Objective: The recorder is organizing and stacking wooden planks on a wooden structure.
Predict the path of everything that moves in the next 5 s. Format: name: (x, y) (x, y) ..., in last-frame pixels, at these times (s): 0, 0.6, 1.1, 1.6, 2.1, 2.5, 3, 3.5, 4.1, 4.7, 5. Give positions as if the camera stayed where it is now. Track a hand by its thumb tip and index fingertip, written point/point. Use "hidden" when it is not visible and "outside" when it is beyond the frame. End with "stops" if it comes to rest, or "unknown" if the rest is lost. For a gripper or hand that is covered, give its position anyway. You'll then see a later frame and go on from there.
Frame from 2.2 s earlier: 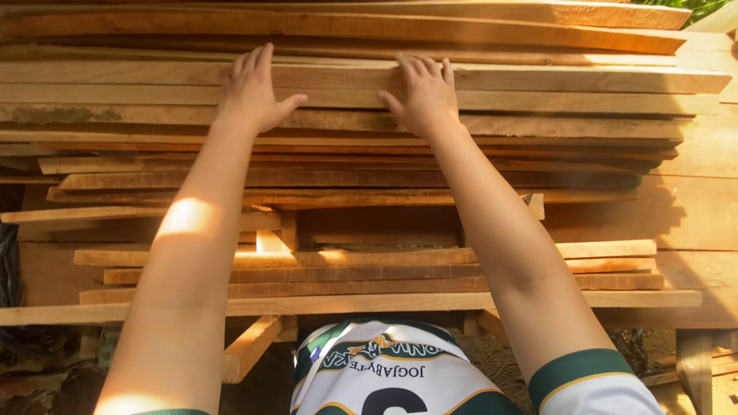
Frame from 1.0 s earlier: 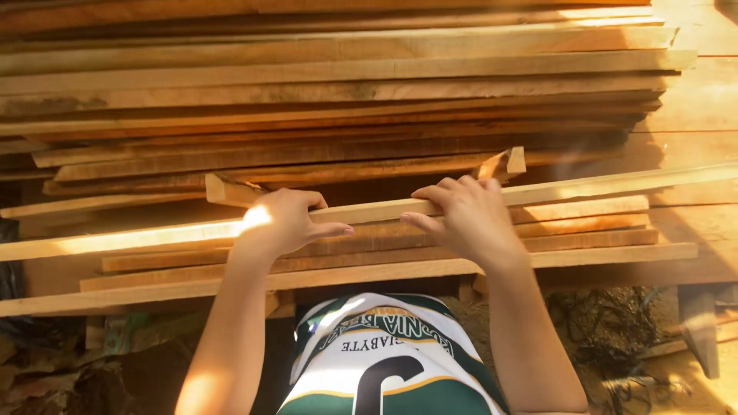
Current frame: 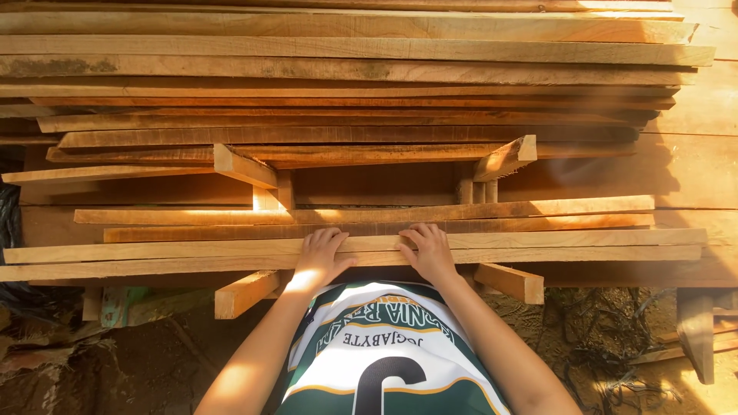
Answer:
left hand: (358, 262)/(346, 236) (350, 267)/(346, 235) (356, 275)/(351, 238) (352, 270)/(347, 240) (354, 270)/(339, 216) (356, 270)/(343, 211) (355, 270)/(345, 231) (354, 267)/(345, 232) (353, 266)/(345, 234) (359, 273)/(359, 239) (360, 273)/(360, 240)
right hand: (398, 247)/(402, 235) (391, 248)/(399, 234) (387, 257)/(397, 240) (381, 261)/(389, 243) (383, 255)/(384, 239) (374, 256)/(382, 239) (371, 257)/(382, 239) (380, 257)/(381, 240) (375, 248)/(375, 234) (374, 227)/(381, 204) (370, 230)/(387, 215)

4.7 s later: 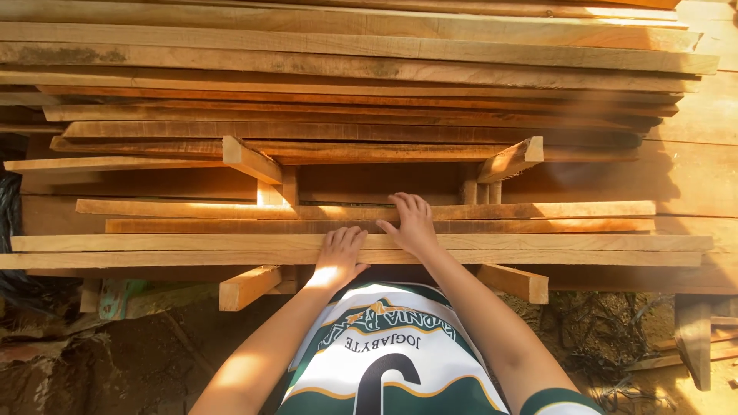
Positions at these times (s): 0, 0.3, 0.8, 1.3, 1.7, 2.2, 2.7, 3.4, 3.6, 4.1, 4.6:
long light tan wooden plank: (355, 44) (355, 44) (355, 44) (355, 44) (364, 66) (389, 67) (382, 106) (369, 209) (354, 215) (353, 227) (352, 227)
rough wooden plank with a dark stain: (352, 66) (352, 66) (352, 66) (352, 66) (358, 85) (367, 89) (345, 139) stops
left hand: (364, 267)/(365, 233) (365, 266)/(366, 234) (365, 266)/(365, 235) (338, 78)/(321, 39) (296, 85)/(291, 43) (331, 85)/(318, 54) (363, 134)/(341, 109) (354, 220)/(346, 205) (350, 225)/(346, 210) (351, 238)/(345, 221) (352, 242)/(344, 221)
right hand: (380, 222)/(388, 199) (376, 224)/(394, 210) (375, 223)/(394, 211) (389, 76)/(416, 21) (414, 110)/(424, 57) (457, 81)/(478, 73) (422, 110)/(445, 106) (395, 219)/(414, 206) (391, 227)/(409, 210) (393, 233)/(403, 222) (386, 233)/(397, 222)

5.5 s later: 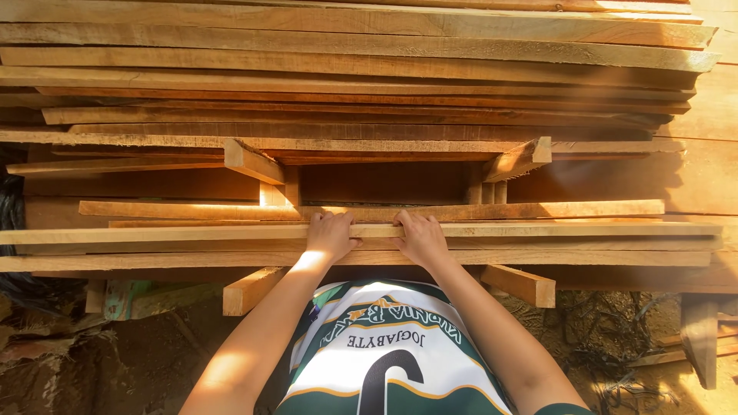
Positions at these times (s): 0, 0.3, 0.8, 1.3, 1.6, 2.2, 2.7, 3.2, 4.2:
left hand: (355, 243)/(350, 225) (357, 242)/(350, 221) (359, 246)/(354, 217) (365, 265)/(356, 214) (364, 264)/(357, 215) (370, 253)/(360, 220) (374, 253)/(353, 205) (368, 253)/(352, 207) (366, 254)/(355, 209)
right hand: (395, 241)/(398, 224) (383, 231)/(387, 221) (380, 231)/(385, 219) (382, 230)/(387, 219) (386, 233)/(391, 213) (381, 240)/(394, 213) (381, 240)/(394, 213) (390, 235)/(397, 219) (388, 237)/(385, 222)

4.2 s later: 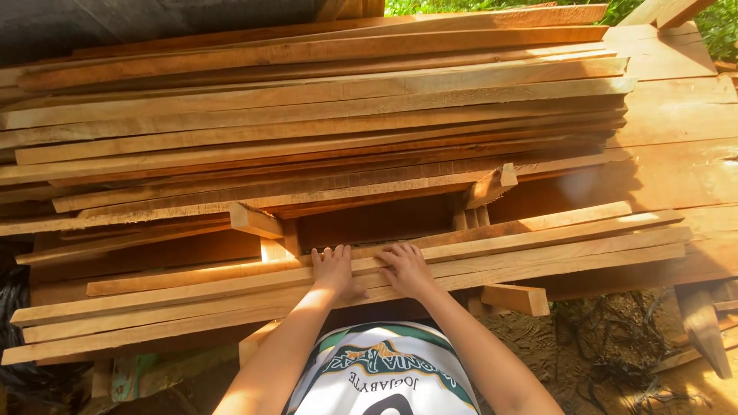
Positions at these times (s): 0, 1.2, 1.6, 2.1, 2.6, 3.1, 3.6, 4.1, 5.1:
left hand: (364, 291)/(347, 249) (370, 291)/(348, 247) (366, 292)/(346, 247) (366, 292)/(345, 247) (365, 293)/(353, 255) (366, 315)/(359, 260) (365, 311)/(359, 261) (371, 310)/(356, 261) (362, 286)/(356, 262)
right hand: (383, 272)/(378, 257) (379, 271)/(380, 256) (378, 271)/(381, 257) (378, 270)/(378, 258) (373, 262)/(376, 257) (356, 245)/(378, 250) (357, 246)/(374, 249) (361, 261)/(365, 245) (373, 277)/(372, 263)

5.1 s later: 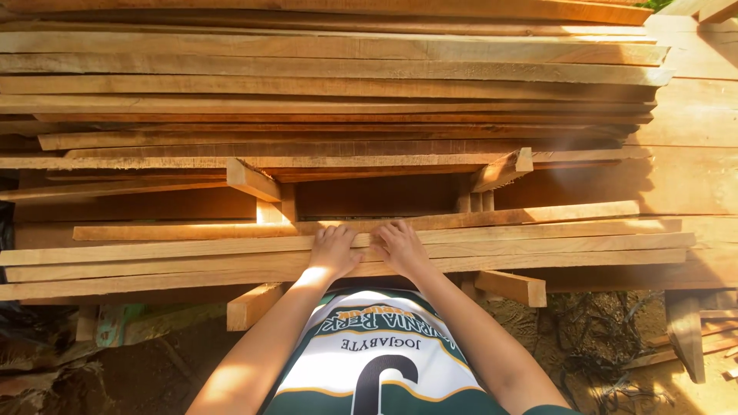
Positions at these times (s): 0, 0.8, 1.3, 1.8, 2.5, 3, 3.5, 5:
rough wooden plank with a dark stain: (339, 161) (339, 161) (339, 161) (339, 161) (339, 161) (348, 158) (373, 141) (361, 228)
left hand: (360, 257)/(357, 233) (365, 260)/(338, 221) (363, 256)/(341, 220) (370, 266)/(348, 220) (368, 244)/(341, 228) (354, 204)/(347, 190) (310, 149)/(315, 139) (355, 239)/(347, 222)
right hand: (373, 249)/(374, 235) (368, 249)/(374, 234) (361, 245)/(369, 232) (367, 222)/(385, 219) (371, 218)/(376, 205) (367, 166)/(367, 156) (420, 151)/(421, 128) (394, 228)/(398, 219)

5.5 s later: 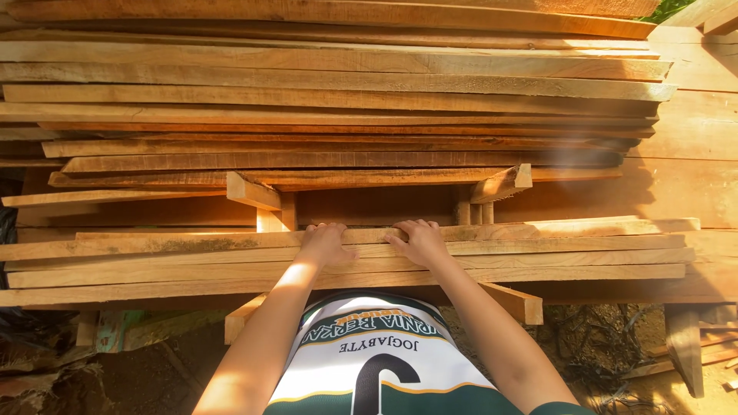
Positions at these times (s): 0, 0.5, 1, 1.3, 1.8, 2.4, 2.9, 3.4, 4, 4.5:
rough wooden plank with a dark stain: (362, 236) (364, 236) (365, 231) (364, 236) (367, 234) (372, 234) (367, 231) (368, 235) (370, 276) (374, 275)
left hand: (358, 258)/(343, 232) (353, 252)/(347, 231) (351, 252)/(345, 231) (356, 253)/(345, 231) (357, 251)/(346, 229) (357, 251)/(347, 232) (351, 247)/(346, 229) (355, 246)/(353, 232) (348, 288)/(348, 267) (349, 286)/(350, 265)
right hand: (390, 237)/(395, 230) (392, 247)/(401, 232) (391, 241)/(390, 222) (388, 238)/(390, 228) (382, 236)/(391, 227) (386, 244)/(393, 227) (376, 239)/(379, 226) (378, 243)/(384, 226) (385, 285)/(386, 265) (386, 285)/(387, 263)

